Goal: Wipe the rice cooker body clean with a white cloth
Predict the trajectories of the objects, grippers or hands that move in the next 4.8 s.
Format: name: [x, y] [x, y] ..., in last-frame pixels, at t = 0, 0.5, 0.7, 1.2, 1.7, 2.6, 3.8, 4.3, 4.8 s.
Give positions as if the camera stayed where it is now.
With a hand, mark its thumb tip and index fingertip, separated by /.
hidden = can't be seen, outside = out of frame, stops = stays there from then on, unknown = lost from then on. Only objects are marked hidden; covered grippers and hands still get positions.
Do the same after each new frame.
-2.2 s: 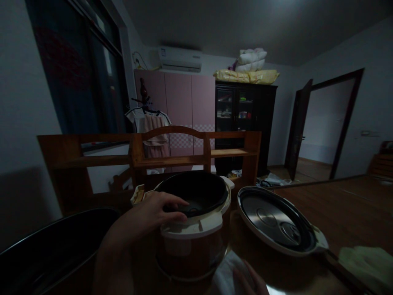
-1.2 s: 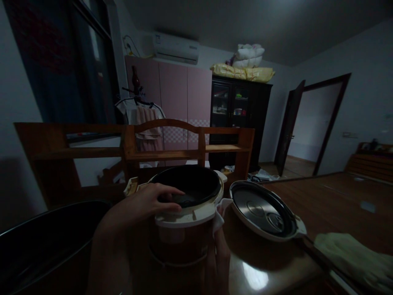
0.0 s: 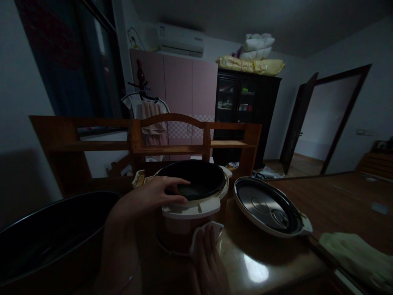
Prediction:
white cloth: [206, 234] [200, 233] [207, 232] [217, 230] [218, 230] [217, 230] [200, 231] [201, 236] [221, 231]
left hand: [188, 200]/[190, 184] [188, 200]/[190, 184] [188, 200]/[190, 184] [189, 200]/[190, 184] [189, 200]/[190, 183] [189, 200]/[191, 183] [198, 196]/[194, 183] stops
right hand: [197, 258]/[201, 233] [190, 256]/[194, 230] [197, 255]/[203, 231] [194, 254]/[205, 231] [194, 253]/[203, 232] [195, 252]/[204, 232] [187, 250]/[194, 225] [191, 264]/[194, 237] [204, 265]/[203, 247]

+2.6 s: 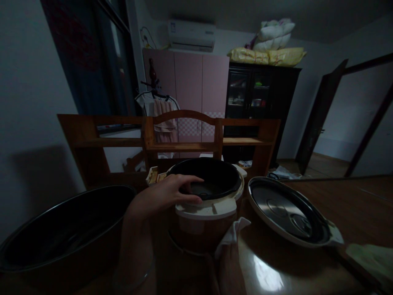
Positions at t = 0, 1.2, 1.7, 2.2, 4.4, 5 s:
white cloth: [232, 233] [213, 233] [215, 237] [235, 234] [230, 238] [232, 222]
left hand: [204, 200]/[204, 182] [213, 196]/[208, 182] stops
right hand: [209, 254]/[218, 234] [200, 251]/[208, 226] [204, 265]/[208, 238] [217, 267]/[216, 249] [211, 271]/[224, 254] [213, 239]/[233, 215]

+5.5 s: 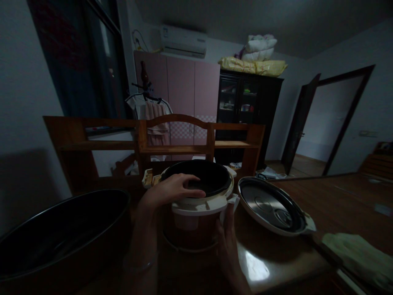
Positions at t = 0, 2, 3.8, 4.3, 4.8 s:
white cloth: [228, 208] [229, 211] [231, 218] [231, 225] [216, 225]
left hand: [205, 193]/[201, 182] [204, 192]/[200, 181] [204, 191]/[199, 179] [212, 200]/[207, 188] [211, 195]/[204, 184]
right hand: [219, 220]/[233, 202] [209, 221]/[218, 205] [231, 229]/[230, 210] [222, 234]/[229, 217] [207, 248]/[215, 224]

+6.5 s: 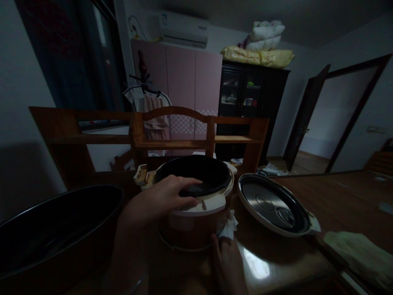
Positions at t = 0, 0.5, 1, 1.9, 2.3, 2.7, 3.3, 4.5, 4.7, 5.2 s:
white cloth: [229, 226] [229, 225] [222, 224] [218, 223] [228, 221] [232, 225] [228, 235] [217, 229] [211, 230] [190, 260]
rice cooker body: [193, 204] [193, 204] [193, 203] [198, 203] [201, 205] [199, 216] [192, 224] [186, 224] stops
left hand: [198, 201]/[203, 184] [202, 198]/[202, 181] [202, 198]/[203, 181] [227, 189]/[214, 195] [217, 190]/[205, 198] [192, 203]/[185, 213] [173, 202]/[173, 214] stops
right hand: [215, 237]/[214, 240] [214, 239]/[213, 239] [205, 248]/[222, 221] [206, 246]/[216, 222] [214, 239]/[230, 215] [217, 241]/[231, 217] [212, 257]/[229, 222] [186, 260]/[218, 220] [183, 268]/[210, 229] outside/[186, 260]

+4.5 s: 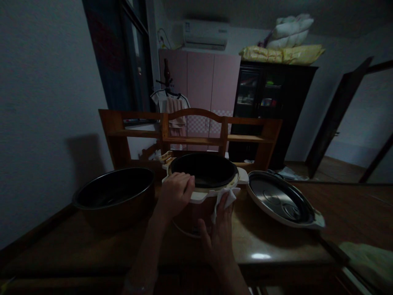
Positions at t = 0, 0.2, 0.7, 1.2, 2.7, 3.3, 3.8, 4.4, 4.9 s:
white cloth: [225, 201] [220, 202] [203, 223] [222, 229] [233, 202] [216, 210] [212, 222] [221, 207] [212, 214]
right hand: [201, 217]/[225, 195] [198, 224]/[219, 200] [189, 246]/[201, 221] [204, 242]/[224, 224] [223, 211]/[237, 196] [196, 228]/[215, 205] [197, 244]/[211, 220] [199, 225]/[222, 201] [194, 237]/[212, 211]

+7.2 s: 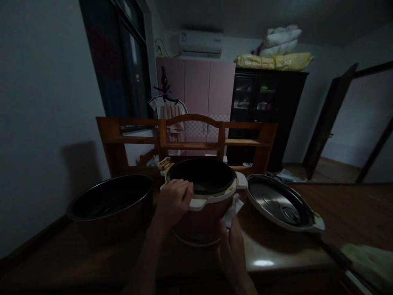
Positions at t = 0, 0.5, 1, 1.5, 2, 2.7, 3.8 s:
white cloth: [233, 211] [205, 222] [205, 221] [231, 214] [235, 217] [234, 224] [230, 225]
right hand: [221, 223]/[235, 205] [190, 249]/[206, 217] [193, 242]/[205, 215] [219, 226]/[235, 206] [221, 226]/[223, 217] [220, 232]/[217, 232] [217, 235]/[223, 220]

